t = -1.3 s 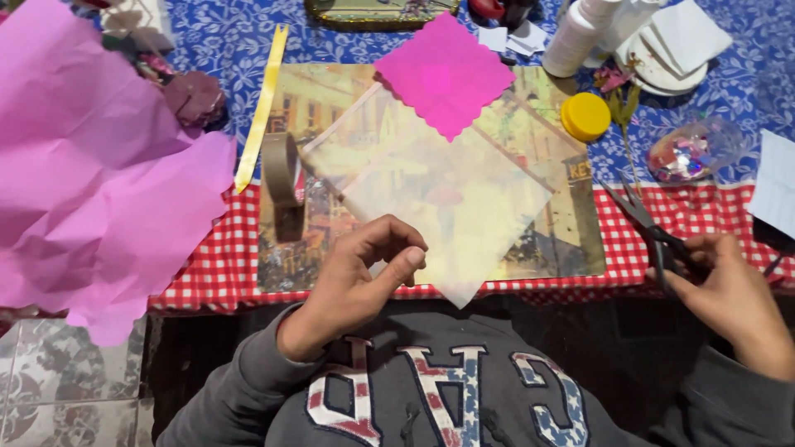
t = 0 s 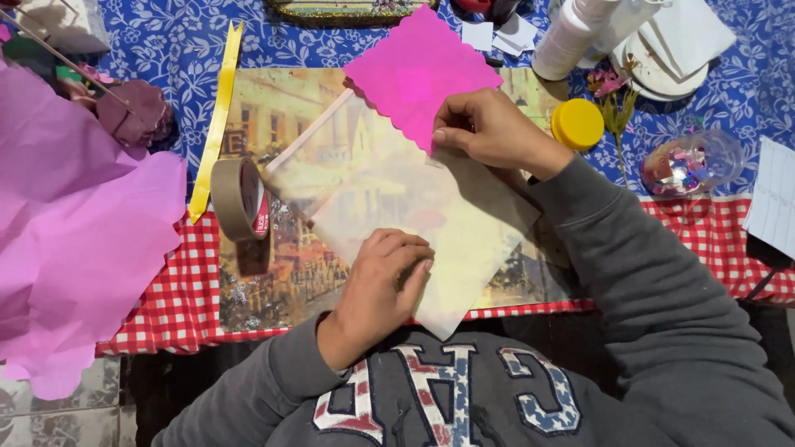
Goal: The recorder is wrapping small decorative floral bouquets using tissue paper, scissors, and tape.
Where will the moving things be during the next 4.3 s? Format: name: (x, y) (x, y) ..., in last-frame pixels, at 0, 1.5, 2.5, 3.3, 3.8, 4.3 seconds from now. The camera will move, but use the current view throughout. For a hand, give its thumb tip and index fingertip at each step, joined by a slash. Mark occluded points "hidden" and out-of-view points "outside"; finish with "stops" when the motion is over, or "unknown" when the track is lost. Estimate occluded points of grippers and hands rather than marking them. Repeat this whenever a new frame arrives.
small magenta scalloped paper square: (422, 77) (419, 83) (414, 91) stops
left hand: (426, 268)/(429, 256) (424, 267)/(426, 256) (380, 314)/(380, 289) (399, 316)/(401, 282) stops
right hand: (434, 138)/(437, 134) (421, 136)/(429, 116) (480, 204)/(467, 157) (409, 190)/(398, 131) (438, 149)/(434, 133) (446, 94)/(469, 74)

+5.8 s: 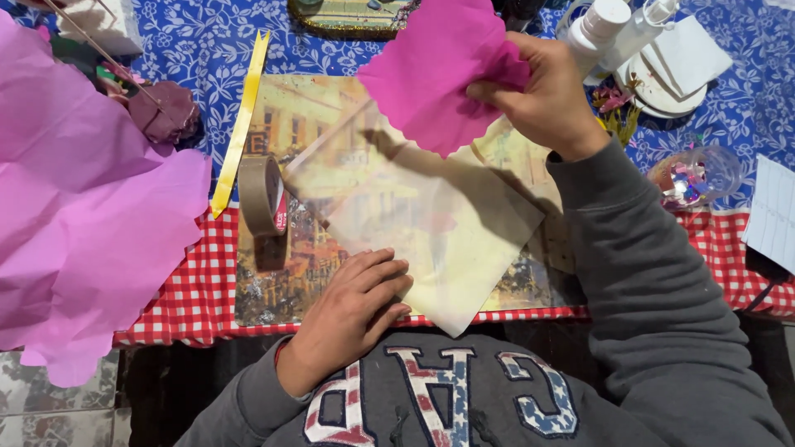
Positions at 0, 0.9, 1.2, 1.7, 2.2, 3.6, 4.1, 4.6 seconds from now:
small magenta scalloped paper square: (443, 75) (434, 161) (444, 183) (493, 111) (420, 66) (429, 74) (429, 74) (431, 99)
left hand: (405, 311)/(408, 281) (432, 271)/(432, 232) (428, 274)/(427, 244) (432, 275)/(438, 229) stops
right hand: (471, 91)/(466, 65) (441, 157)/(434, 145) (454, 141)/(445, 137) (540, 72)/(481, 86) (461, 96)/(458, 99) (437, 111)/(435, 117) (441, 124)/(442, 134) (443, 147)/(450, 159)

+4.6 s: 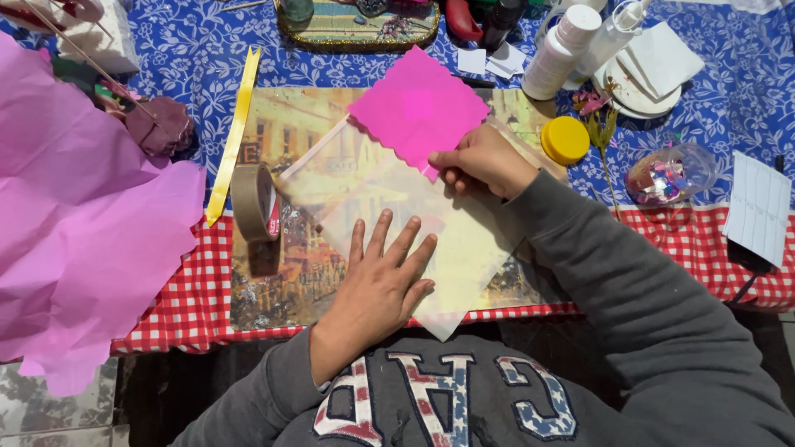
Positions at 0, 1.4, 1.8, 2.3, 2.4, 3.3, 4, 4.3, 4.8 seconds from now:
small magenta scalloped paper square: (419, 110) (417, 113) (416, 111) (418, 93) (420, 95) (416, 99) (417, 98) (415, 99) (417, 90)
left hand: (430, 284)/(431, 237) (429, 285)/(431, 238) (429, 284)/(431, 237) (429, 284)/(431, 237) (429, 285)/(431, 237) (429, 285)/(430, 238) (429, 285)/(430, 238) (428, 286)/(430, 238) (468, 205)/(436, 152)
right hand: (433, 156)/(440, 168) (430, 162)/(436, 173) (430, 156)/(436, 168) (432, 141)/(436, 152) (432, 141)/(437, 153) (429, 146)/(436, 157) (427, 147)/(447, 168) (426, 148)/(447, 167) (432, 137)/(445, 155)

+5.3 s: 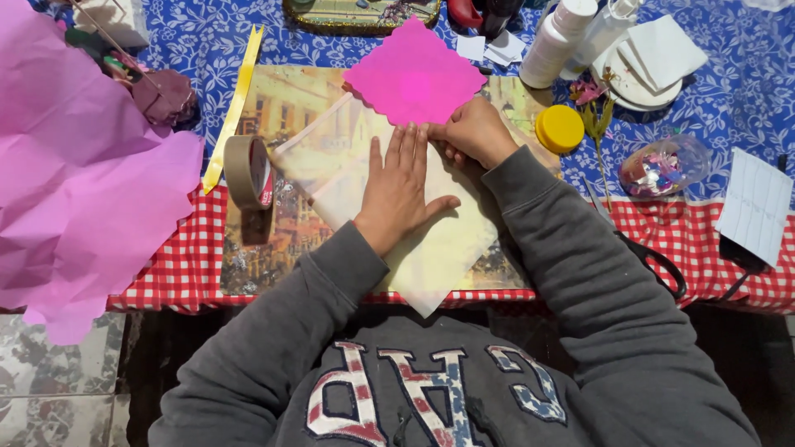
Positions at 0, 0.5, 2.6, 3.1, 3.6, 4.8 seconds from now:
large light pink tissue sheet: (70, 176) (70, 176) (70, 176) (170, 178) (329, 181) (459, 192)
left hand: (460, 201)/(418, 129) (457, 229)/(429, 159) unknown
right hand: (424, 124)/(437, 138) (424, 126)/(437, 139) (511, 315)/(499, 292) (496, 305)/(484, 287) (515, 275)/(383, 166) (523, 120)/(514, 102)

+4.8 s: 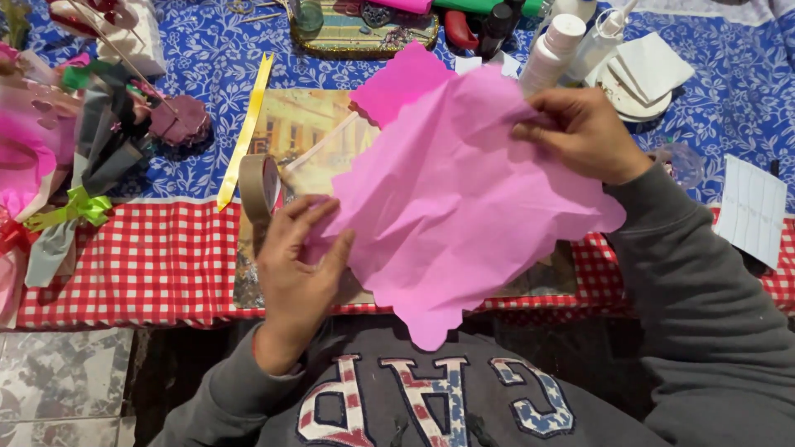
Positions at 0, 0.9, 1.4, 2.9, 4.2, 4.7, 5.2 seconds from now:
large light pink tissue sheet: (460, 201) (423, 188) (428, 201) (453, 186) (435, 186) stops
left hand: (349, 235)/(335, 201) (324, 214)/(309, 178) (335, 220)/(316, 187) (393, 147)/(386, 133) (346, 145)/(341, 130) (343, 132)/(341, 122) (433, 303)/(425, 244)
right hand: (517, 135)/(509, 119) (471, 126)/(479, 118) (483, 125)/(490, 115) (509, 127)/(503, 130) (501, 133)/(518, 120) (501, 135)/(521, 119) (501, 142)/(516, 120)

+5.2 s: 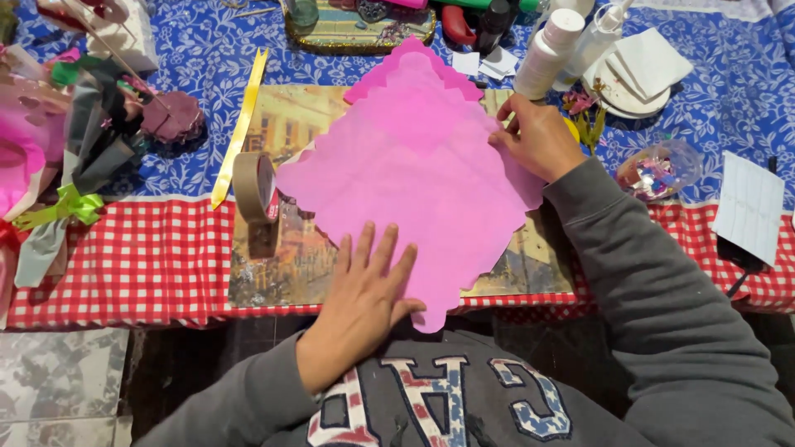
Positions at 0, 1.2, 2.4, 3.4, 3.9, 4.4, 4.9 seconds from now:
roll of tape: (256, 187) (256, 187) (256, 187) (257, 223) (226, 253) (232, 181) (249, 142)
left hand: (421, 308)/(413, 248) (412, 314)/(409, 252) (333, 308)/(321, 279) (287, 291)/(251, 252) (273, 296)/(257, 274) (267, 330)/(273, 319) (270, 373)/(274, 376)
right hand: (489, 142)/(503, 119) (490, 242)/(499, 192) (510, 252)/(522, 209) (273, 263)/(288, 228) (250, 290)/(238, 272) (281, 209)/(255, 174) (251, 171)/(251, 145)

